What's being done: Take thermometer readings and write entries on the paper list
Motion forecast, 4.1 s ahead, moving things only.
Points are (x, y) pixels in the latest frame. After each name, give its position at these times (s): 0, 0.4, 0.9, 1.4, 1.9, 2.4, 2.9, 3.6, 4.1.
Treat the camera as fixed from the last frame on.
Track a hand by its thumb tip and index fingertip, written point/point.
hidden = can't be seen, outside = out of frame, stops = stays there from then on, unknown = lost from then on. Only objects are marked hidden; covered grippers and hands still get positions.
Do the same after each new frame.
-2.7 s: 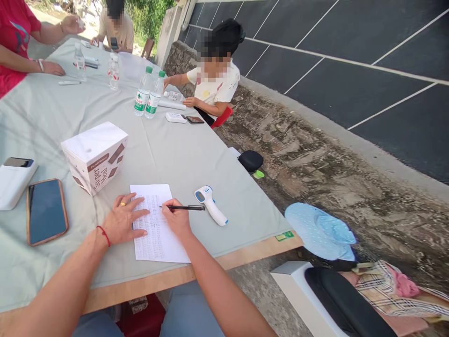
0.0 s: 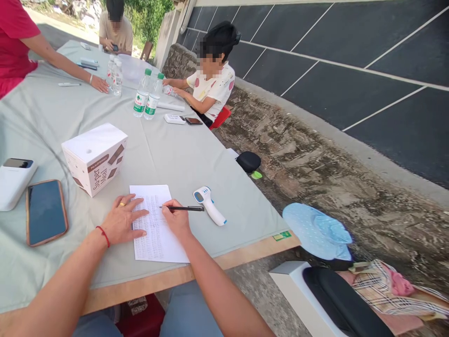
white Super Meal box with chocolate pictures: (95, 158) (95, 158) (95, 158) (92, 154) (135, 186) stops
white and blue infrared thermometer: (209, 205) (209, 205) (209, 205) (209, 205) (203, 195) (166, 214) (161, 210) (154, 205) hidden
black pen: (182, 208) (183, 208) (190, 212) (183, 217) stops
left hand: (143, 233)/(147, 214) (143, 233)/(148, 214) (137, 207)/(137, 199) (100, 178)/(74, 167) (121, 193)/(114, 182) (128, 200)/(120, 182) stops
right hand: (164, 208)/(164, 210) (165, 207)/(165, 210) (171, 203)/(169, 203) (187, 199)/(180, 189) (197, 198)/(198, 199) (158, 211)/(151, 211) unknown

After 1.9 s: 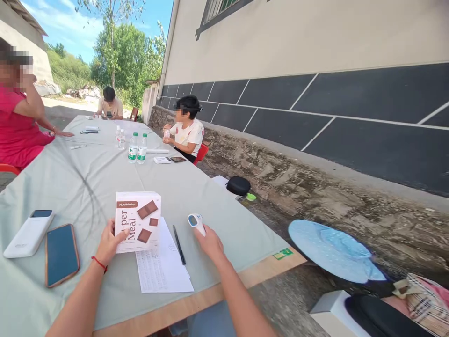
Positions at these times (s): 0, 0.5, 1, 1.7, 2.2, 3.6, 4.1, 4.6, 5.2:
white Super Meal box with chocolate pictures: (138, 222) (139, 223) (139, 223) (140, 224) (140, 224) (140, 224) (109, 203) (104, 197) (108, 197)
white and blue infrared thermometer: (197, 225) (162, 238) (158, 236) (153, 233) hidden (160, 235) (182, 236) (199, 222) (213, 235)
left hand: (127, 227)/(121, 220) (133, 233)/(125, 219) (133, 236)/(126, 220) (133, 236)/(127, 220) (133, 236)/(127, 220) (132, 236)/(125, 222) (114, 219)/(97, 213) (101, 220)/(82, 209) (113, 225)/(111, 218)
right hand: (195, 229)/(196, 229) (157, 238)/(153, 241) unknown

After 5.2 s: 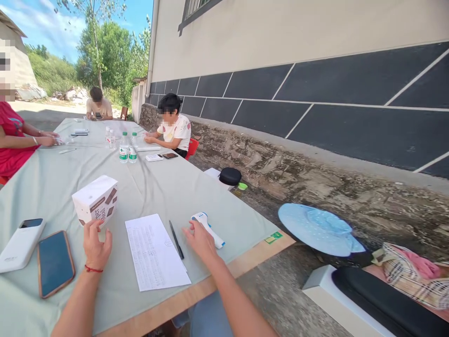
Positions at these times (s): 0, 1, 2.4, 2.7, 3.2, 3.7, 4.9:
left hand: (106, 229)/(104, 222) (140, 254)/(141, 237) (145, 266)/(144, 245) stops
right hand: (186, 229)/(187, 222) (176, 228)/(180, 225) (160, 239)/(162, 241) stops

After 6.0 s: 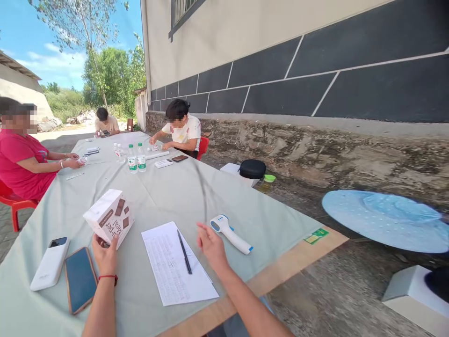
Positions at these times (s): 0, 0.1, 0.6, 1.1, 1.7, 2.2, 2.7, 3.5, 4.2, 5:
white Super Meal box with chocolate pictures: (110, 218) (109, 218) (141, 226) (146, 229) stops
white and blue infrared thermometer: (231, 233) (231, 233) (231, 233) (224, 228) (196, 231) (174, 238) (166, 244) stops
right hand: (200, 227)/(194, 226) (208, 229)/(200, 229) (236, 245)/(241, 216) (220, 242)/(228, 229) (194, 243)/(193, 234) (170, 246)/(172, 253) (158, 248)/(161, 260) (156, 248)/(158, 255) (158, 248)/(159, 257) (157, 250)/(157, 253)

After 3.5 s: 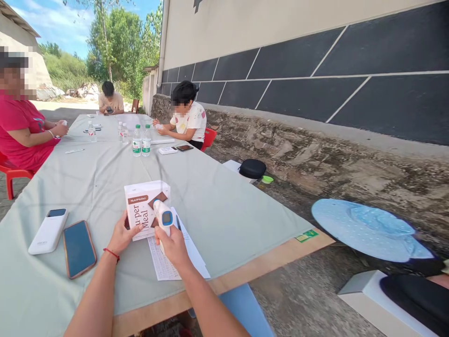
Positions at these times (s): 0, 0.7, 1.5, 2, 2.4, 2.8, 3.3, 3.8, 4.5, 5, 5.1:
white Super Meal box with chocolate pictures: (147, 210) (148, 210) (147, 210) (129, 200) (123, 197) (128, 200) stops
white and blue infrared thermometer: (163, 223) (165, 224) (164, 223) (196, 223) (211, 221) (204, 215) (212, 222) stops
black pen: (179, 224) (179, 224) (179, 224) (179, 224) (179, 224) (179, 224) (185, 232) (190, 225) (190, 229) stops
left hand: (144, 224)/(138, 210) (144, 224)/(138, 209) (144, 224)/(137, 211) (128, 215)/(117, 205) (121, 213)/(107, 201) (120, 217)/(102, 210) (142, 229)/(141, 228) (165, 258)/(160, 232) (168, 263)/(165, 238) stops
right hand: (156, 227)/(157, 234) (157, 227)/(158, 236) (157, 229)/(156, 231) (190, 231)/(191, 240) (203, 226)/(201, 228) (205, 224)/(208, 214) (182, 229)/(181, 221) (184, 224)/(184, 220) (179, 231)/(180, 232) (178, 234)/(179, 236) (178, 235)/(178, 236)

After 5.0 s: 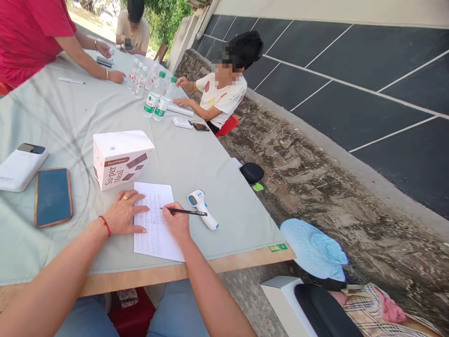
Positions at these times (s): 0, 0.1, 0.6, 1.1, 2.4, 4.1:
white Super Meal box with chocolate pictures: (122, 159) (122, 159) (122, 159) (122, 159) (122, 159) (133, 179)
white and blue infrared thermometer: (203, 208) (203, 208) (203, 208) (203, 208) (203, 208) (197, 196)
black pen: (184, 211) (183, 211) (183, 211) (182, 212) (183, 212) (192, 230)
left hand: (144, 232)/(148, 212) (144, 232)/(148, 212) (144, 232)/(148, 212) (144, 233)/(148, 212) (144, 232)/(148, 212) (123, 183)/(116, 174)
right hand: (164, 209)/(164, 211) (164, 209)/(164, 211) (164, 210)/(164, 212) (165, 209)/(164, 211) (165, 210)/(166, 212) (187, 204)/(187, 201)

